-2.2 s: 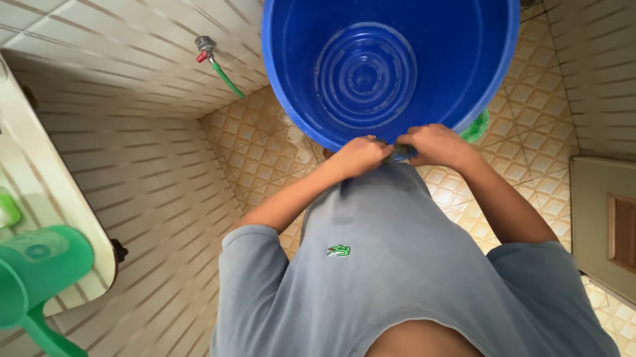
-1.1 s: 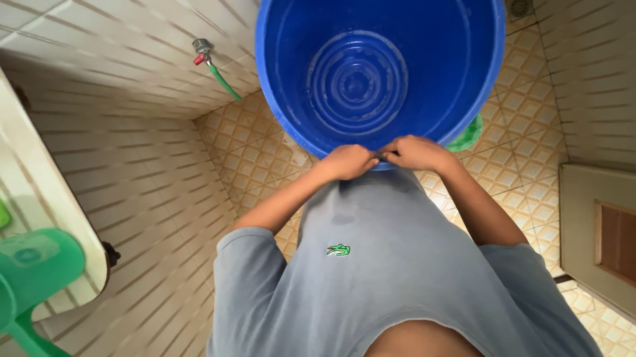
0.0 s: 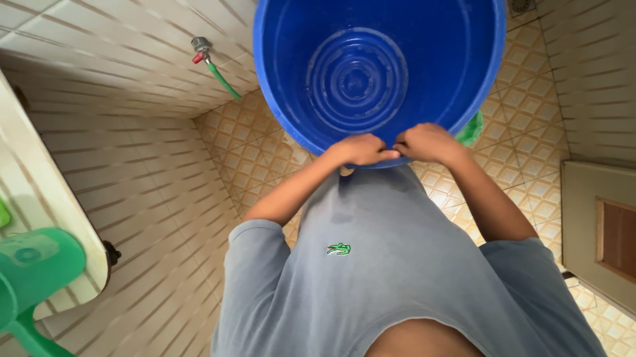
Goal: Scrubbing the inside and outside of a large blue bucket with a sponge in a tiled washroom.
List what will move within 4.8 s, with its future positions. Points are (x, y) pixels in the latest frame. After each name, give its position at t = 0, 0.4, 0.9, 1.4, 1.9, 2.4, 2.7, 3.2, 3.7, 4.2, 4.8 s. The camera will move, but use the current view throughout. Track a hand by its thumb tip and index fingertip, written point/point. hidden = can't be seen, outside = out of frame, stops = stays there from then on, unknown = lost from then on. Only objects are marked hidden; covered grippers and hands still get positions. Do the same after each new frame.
dark green scouring sponge: (392, 150) (359, 157) (340, 149) (344, 149) (374, 152) (410, 148) (416, 144) (398, 150) (369, 154) (343, 153) (337, 149)
left hand: (398, 155)/(381, 158) (363, 148)/(345, 154) (330, 133)/(323, 133) (337, 135)/(329, 134) (366, 152)/(367, 152) (404, 155)/(400, 156) (411, 152)/(419, 147) (390, 152)/(392, 154) (360, 152)/(360, 153) (333, 144)/(332, 146) (337, 140)/(327, 135)
right hand: (396, 148)/(398, 147) (364, 156)/(367, 157) (344, 152)/(334, 150) (347, 151)/(338, 145) (378, 154)/(374, 155) (413, 149)/(410, 143) (423, 135)/(423, 136) (405, 140)/(403, 142) (378, 152)/(373, 150) (353, 150)/(345, 148) (340, 147)/(339, 148)

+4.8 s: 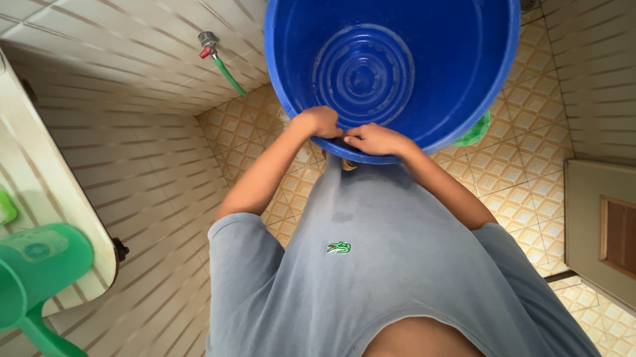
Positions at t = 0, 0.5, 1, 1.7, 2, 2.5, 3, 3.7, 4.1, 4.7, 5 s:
dark green scouring sponge: (341, 142) (360, 147) (389, 146) (425, 135) (422, 134) (395, 147) (361, 151) (334, 143) (337, 144) (362, 149) (381, 147)
left hand: (340, 134)/(330, 128) (364, 140)/(350, 140) (383, 144)/(374, 145) (427, 138)/(418, 140) (419, 140)/(414, 141) (387, 148)/(382, 148) (359, 147)/(352, 146) (332, 131)/(324, 126) (337, 134)/(328, 129) (359, 146)/(351, 143) (375, 150)/(368, 147)
right hand: (345, 140)/(343, 141) (368, 140)/(364, 141) (394, 141)/(390, 141) (426, 130)/(431, 126) (427, 131)/(428, 129) (398, 147)/(398, 143) (374, 151)/(368, 145) (346, 151)/(334, 137) (352, 146)/(337, 139) (375, 144)/(363, 144) (387, 144)/(378, 144)

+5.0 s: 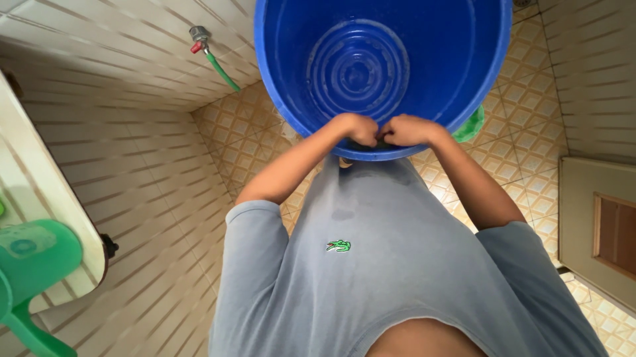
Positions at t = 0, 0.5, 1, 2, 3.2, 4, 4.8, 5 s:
dark green scouring sponge: (380, 143) (393, 140) (383, 145) (379, 135) (382, 140) (383, 149) (389, 139) (387, 137)
left hand: (374, 145)/(367, 143) (394, 143)/(388, 141) (377, 146)/(376, 148) (366, 133)/(364, 132) (377, 116)/(374, 114) (386, 133)/(383, 133) (366, 139)/(375, 139) (368, 140)/(373, 139)
right hand: (386, 139)/(377, 139) (406, 137)/(399, 131) (393, 144)/(387, 139) (387, 142)/(380, 136) (383, 147)/(386, 143) (388, 154)/(384, 147) (407, 139)/(401, 134) (404, 136)/(398, 133)

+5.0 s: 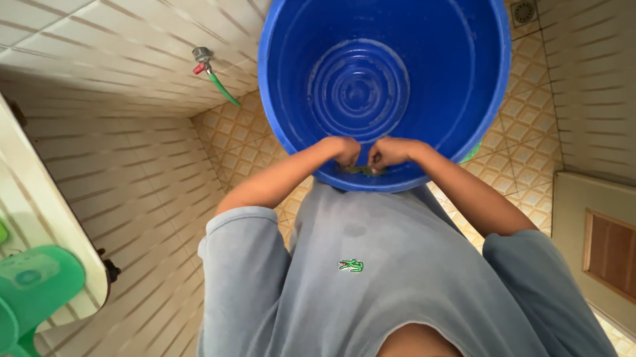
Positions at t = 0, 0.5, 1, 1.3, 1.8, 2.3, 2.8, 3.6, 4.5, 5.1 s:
dark green scouring sponge: (361, 170) (362, 176) (363, 174) (367, 175) (371, 181) (368, 178) (364, 176) (373, 203) (384, 235) (375, 205)
left hand: (344, 171)/(349, 169) (346, 179)/(344, 175) (353, 180)/(352, 176) (350, 170)/(350, 166) (362, 165)/(362, 159) (359, 153)/(358, 153) (356, 161)/(353, 163) (348, 208)/(351, 204) (386, 221)/(385, 226) (381, 210)/(380, 208)
right hand: (375, 171)/(370, 167) (373, 179)/(368, 173) (374, 179)/(369, 173) (374, 181)/(370, 176) (380, 188)/(375, 183) (378, 185)/(374, 177) (370, 181)/(372, 177) (387, 210)/(381, 202) (401, 241)/(393, 232) (383, 212)/(383, 204)

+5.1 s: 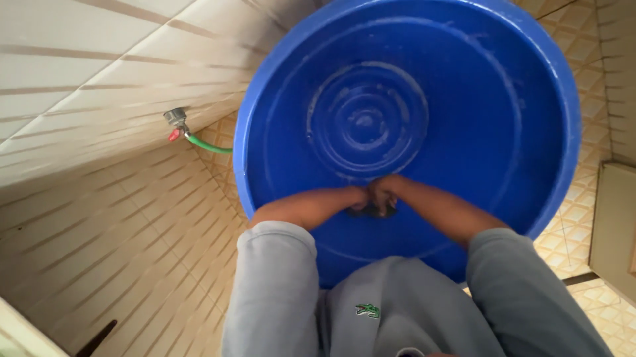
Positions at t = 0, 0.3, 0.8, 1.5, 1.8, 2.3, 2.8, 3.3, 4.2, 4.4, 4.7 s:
dark green scouring sponge: (373, 210) (372, 200) (365, 192) (368, 191) (370, 197) (367, 203) (374, 193) (366, 185) (343, 174) stops
left hand: (380, 216)/(378, 214) (362, 193)/(361, 189) (356, 179)/(353, 179) (361, 181)/(360, 179) (357, 186)/(355, 183) (344, 213)/(343, 208) (353, 200)/(352, 195) (355, 190)/(351, 180) (336, 185)/(326, 182) (333, 174)/(321, 174) (332, 177)/(323, 177)
right hand: (382, 217)/(381, 208) (383, 205)/(379, 198) (368, 200)/(374, 194) (371, 203)/(373, 193) (377, 207)/(379, 198) (377, 210)/(375, 201) (385, 202)/(384, 191) (374, 188)/(373, 182) (329, 182)/(326, 172) (331, 181)/(326, 175) (335, 177)/(329, 171)

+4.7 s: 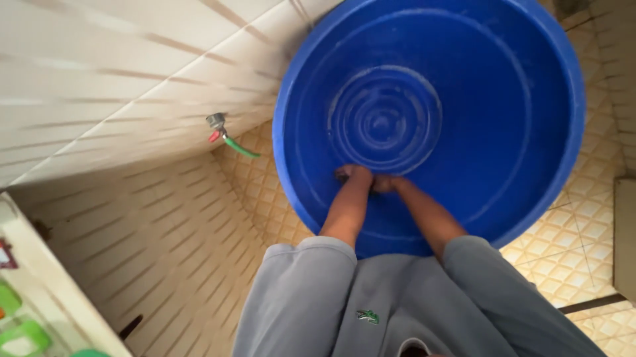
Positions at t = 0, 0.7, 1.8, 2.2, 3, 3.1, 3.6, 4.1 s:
dark green scouring sponge: (372, 187) (371, 196) (376, 208) (388, 216) (414, 211) (412, 210) (394, 207) (389, 195)
left hand: (361, 187)/(352, 187) (365, 187)/(362, 182) (356, 205)/(358, 204) (374, 216)/(378, 211) (398, 215)/(394, 213) (391, 212)/(392, 210) (390, 195)/(388, 195) (386, 184)/(383, 175)
right hand: (364, 186)/(357, 179) (371, 202)/(367, 198) (389, 216)/(386, 208) (409, 225)/(401, 214) (424, 215)/(416, 207) (420, 214)/(414, 206) (404, 213)/(398, 205) (391, 195)/(395, 186)

